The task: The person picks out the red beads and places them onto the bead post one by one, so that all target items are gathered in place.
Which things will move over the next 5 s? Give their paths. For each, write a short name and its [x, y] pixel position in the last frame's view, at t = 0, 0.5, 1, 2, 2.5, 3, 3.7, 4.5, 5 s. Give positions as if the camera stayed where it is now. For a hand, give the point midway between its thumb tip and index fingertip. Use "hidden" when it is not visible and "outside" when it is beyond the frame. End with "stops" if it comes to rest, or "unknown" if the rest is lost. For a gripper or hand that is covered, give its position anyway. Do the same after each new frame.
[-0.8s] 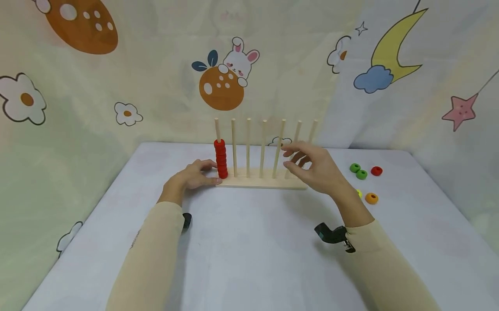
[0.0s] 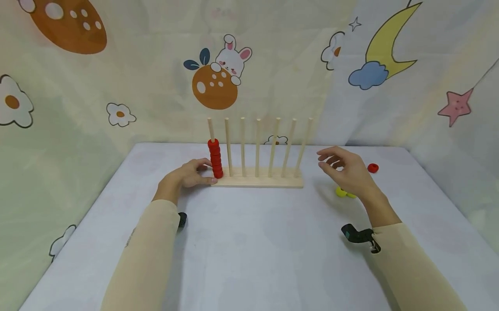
red bead: [373, 168] [373, 168] [373, 168] [373, 168] [370, 170] [372, 177] [361, 162] [331, 149] [314, 149]
right hand: [322, 160] [337, 157] [353, 154] [368, 163] [368, 173] [376, 178] [361, 158] [329, 149] [313, 148]

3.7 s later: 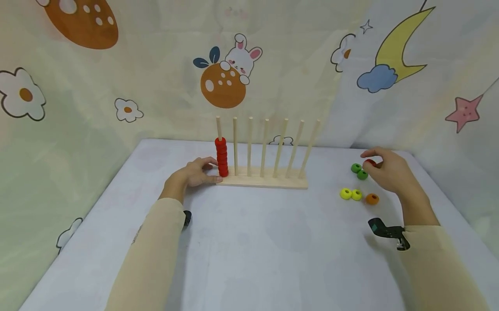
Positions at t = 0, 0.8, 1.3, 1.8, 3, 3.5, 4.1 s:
red bead: [370, 164] [340, 151] [324, 150] [317, 145] [261, 138] [236, 130] [217, 119]
right hand: [368, 161] [337, 151] [322, 150] [315, 143] [261, 140] [239, 133] [223, 123]

